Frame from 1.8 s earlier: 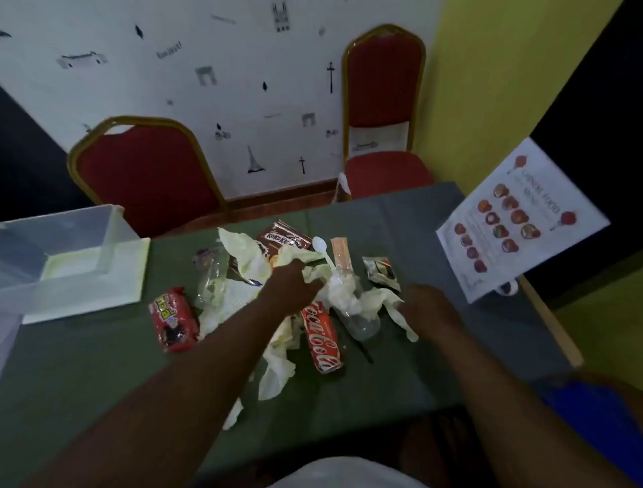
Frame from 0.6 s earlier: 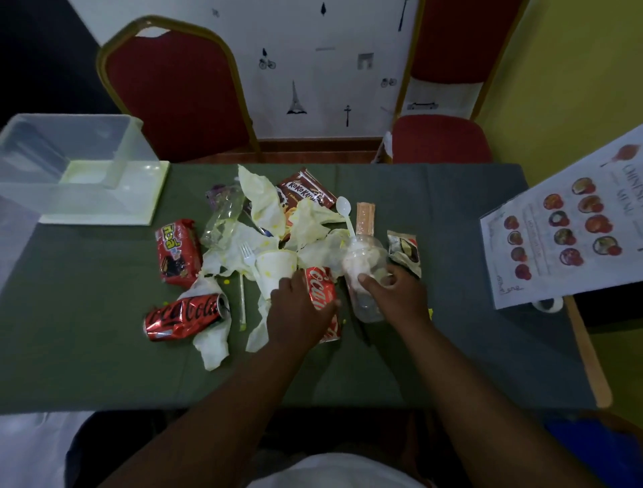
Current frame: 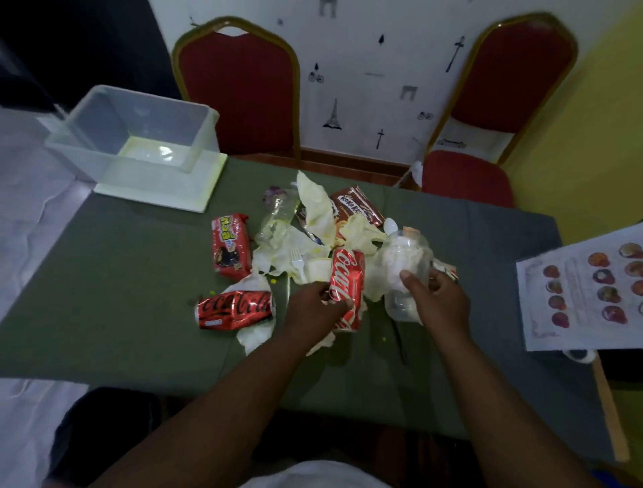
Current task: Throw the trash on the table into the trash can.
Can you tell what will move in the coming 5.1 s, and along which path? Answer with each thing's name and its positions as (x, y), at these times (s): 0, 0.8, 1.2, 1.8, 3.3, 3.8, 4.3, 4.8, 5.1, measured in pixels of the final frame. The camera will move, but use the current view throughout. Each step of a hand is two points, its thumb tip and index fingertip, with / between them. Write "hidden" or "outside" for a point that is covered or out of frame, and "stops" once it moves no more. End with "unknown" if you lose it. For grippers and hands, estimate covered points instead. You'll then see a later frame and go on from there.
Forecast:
red Coca-Cola can with white lettering: (347, 288) outside (84, 475) (105, 444) stops
clear plastic cup stuffed with tissue: (406, 276) outside (44, 449) (63, 443) stops
crushed Coca-Cola can with black lettering: (235, 310) (235, 310) hidden hidden (246, 306) (123, 285) outside (67, 479) (85, 453)
white paper cup: (318, 271) hidden hidden hidden (330, 279) (217, 262) (29, 448) (138, 419) (139, 420)
left hand: (350, 300)/(335, 284) outside outside outside (229, 338)/(226, 300) (133, 320)/(103, 290) outside (55, 477)/(77, 487) (83, 465)/(91, 477)
right hand: (405, 271)/(418, 271) outside (24, 462)/(60, 431) (97, 439)/(114, 430) (313, 285)/(345, 265) (187, 282)/(204, 238) outside (97, 436)/(110, 422) (105, 433)/(117, 433)

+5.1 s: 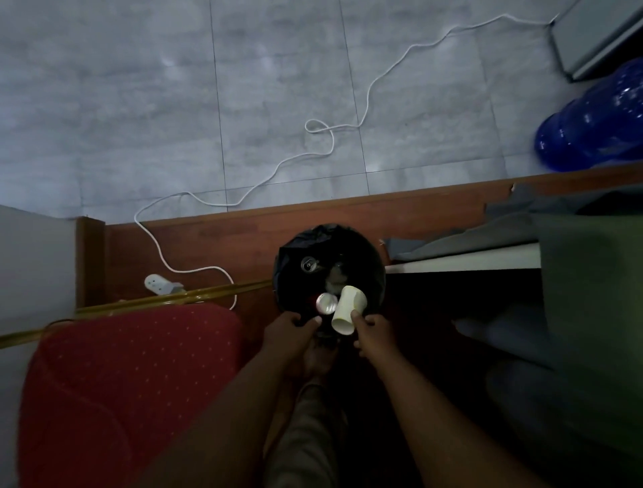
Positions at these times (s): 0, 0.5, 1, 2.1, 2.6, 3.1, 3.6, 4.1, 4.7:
crushed Coca-Cola can with black lettering: (325, 304) (341, 316) hidden hidden hidden hidden hidden hidden hidden
clear plastic bottle: outside outside outside outside outside (528, 324) (286, 318) (302, 311) (323, 264)
crumpled white napkin: outside outside outside outside hidden outside (351, 327) (339, 296) hidden
left hand: (317, 317)/(302, 320) (331, 322)/(308, 311) unknown
right hand: (349, 314)/(353, 329) (363, 322)/(377, 312) unknown

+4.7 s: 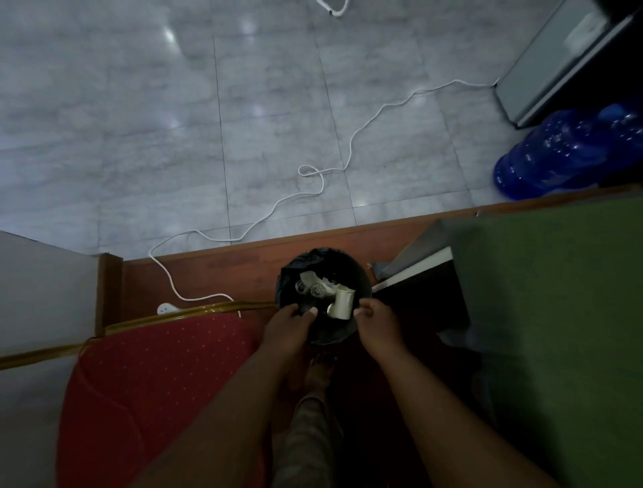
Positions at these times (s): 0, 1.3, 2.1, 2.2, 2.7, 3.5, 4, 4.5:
crumpled white napkin: hidden outside outside outside outside (282, 313) (304, 296) (308, 304)
crumpled white napkin: hidden outside outside outside outside (335, 316) (339, 294) (340, 292)
left hand: (318, 307)/(298, 306) outside outside outside outside (274, 319)/(274, 321) (301, 307)/(297, 291) (311, 316)/(299, 299)
right hand: (359, 311)/(357, 303) outside outside outside outside (356, 317)/(352, 317) (350, 309)/(346, 292) (353, 320)/(350, 307)

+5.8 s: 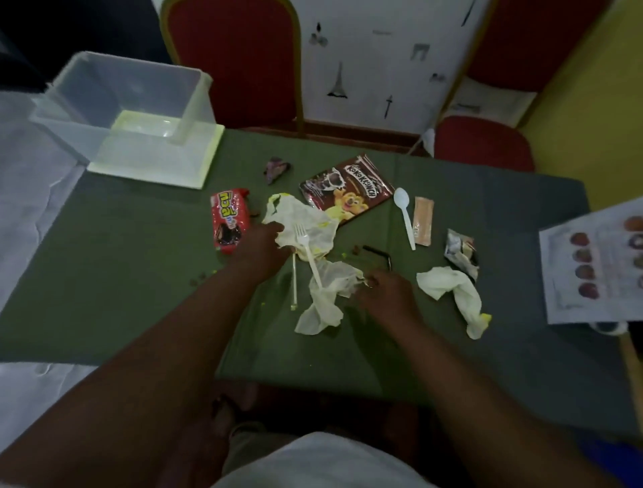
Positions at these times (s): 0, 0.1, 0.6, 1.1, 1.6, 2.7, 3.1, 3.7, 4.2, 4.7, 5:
crumpled white napkin: (302, 223) (303, 222) (307, 227) (296, 233) (194, 213) (82, 473) (88, 434) (107, 430) (107, 430) hidden hidden
white plastic fork with napkin: (325, 292) (323, 295) (323, 293) (321, 292) (263, 250) (142, 422) (126, 411) (119, 407) (119, 407) hidden hidden
long twisted white napkin: (459, 292) (459, 292) (459, 292) (459, 292) (459, 292) (459, 292) (459, 292) (459, 292) (459, 292) (459, 292) (436, 283)
white straw: (294, 275) (294, 275) (294, 275) (294, 275) (294, 275) (294, 275) (294, 275) (294, 275) (294, 275) (294, 275) (287, 252)
left hand: (293, 249)/(280, 229) (290, 245)/(284, 223) (283, 235)/(282, 225) (276, 230)/(280, 222) (161, 221)/(163, 218) outside (89, 443)/(84, 442) (84, 440)/(80, 444) outside (189, 277)/(183, 276) (290, 267)/(277, 273)
right hand: (354, 290)/(360, 286) (327, 295)/(345, 279) (325, 281)/(327, 281) (320, 278)/(324, 278) (256, 243)/(259, 248) (112, 432)/(123, 420) (110, 408)/(113, 407) (109, 411)/(114, 396) (6, 437)/(8, 420) (269, 277)/(270, 269) (423, 276)/(430, 273)

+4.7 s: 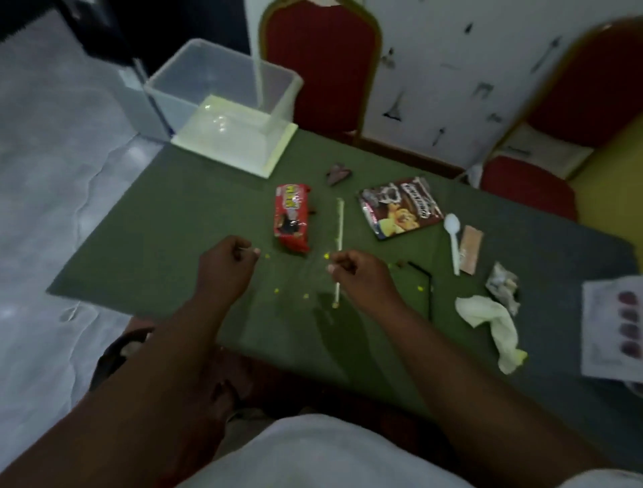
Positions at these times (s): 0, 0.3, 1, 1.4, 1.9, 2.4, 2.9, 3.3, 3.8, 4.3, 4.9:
long twisted white napkin: (495, 324) (481, 311) (479, 312) (429, 268) (205, 273) (140, 364) (168, 360) stops
white straw: (339, 247) (335, 252) (335, 253) (310, 230) (93, 271) (60, 402) (115, 396) stops
black bent straw: (430, 290) (430, 290) (430, 290) (430, 290) (430, 290) (430, 290) (430, 290) (430, 290) (430, 290) (430, 290) (431, 313)
left hand: (256, 254)/(250, 252) (343, 266)/(328, 269) (347, 275)/(334, 278) (315, 254)/(309, 259) (90, 301)/(100, 310) (66, 425)/(74, 422) (127, 401)/(132, 410) (111, 399)/(117, 411) (10, 342)/(15, 350) (253, 207)/(240, 206) (444, 297)/(419, 286)
right hand: (329, 270)/(330, 263) (470, 301)/(476, 300) (495, 319)/(487, 311) (449, 269)/(443, 259) (195, 264)/(191, 263) (103, 363)/(98, 362) (135, 358)/(138, 351) (133, 361)/(137, 353) (61, 331)/(65, 321) (320, 229)/(320, 219) (466, 254)/(471, 258)

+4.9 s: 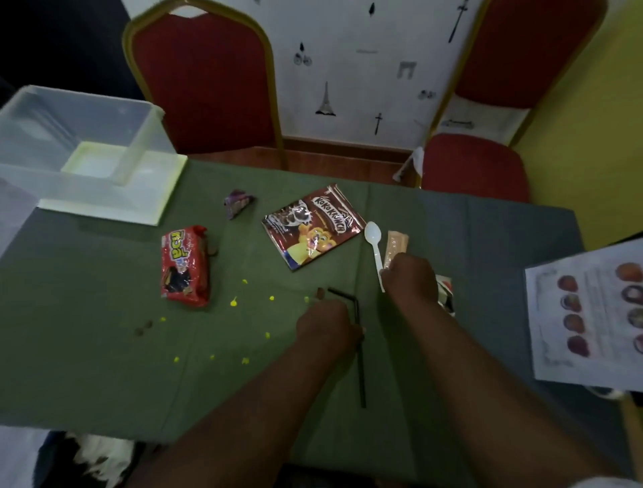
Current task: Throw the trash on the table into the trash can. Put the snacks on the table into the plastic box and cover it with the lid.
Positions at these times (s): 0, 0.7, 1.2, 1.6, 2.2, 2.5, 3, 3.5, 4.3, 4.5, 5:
black bent straw: (360, 342) (338, 319) (131, 304) outside outside (116, 467) (116, 467) (116, 467) hidden hidden hidden
white plastic spoon: (377, 252) (369, 237) (161, 228) outside (39, 455) hidden hidden hidden hidden hidden hidden
clear plastic box: (85, 149) (85, 149) (85, 149) (85, 149) (85, 149) (85, 149) (85, 149) (85, 149) (95, 152) (92, 151) (67, 138)
left hand: (363, 326)/(339, 316) (340, 313)/(327, 309) (72, 322)/(74, 337) outside outside outside outside outside outside outside outside
right hand: (385, 268)/(393, 270) (378, 270)/(384, 276) (172, 276)/(182, 286) outside (39, 466)/(45, 471) (69, 465)/(76, 460) outside outside (108, 154)/(134, 153) (114, 159)/(131, 155) (130, 171)/(150, 162)

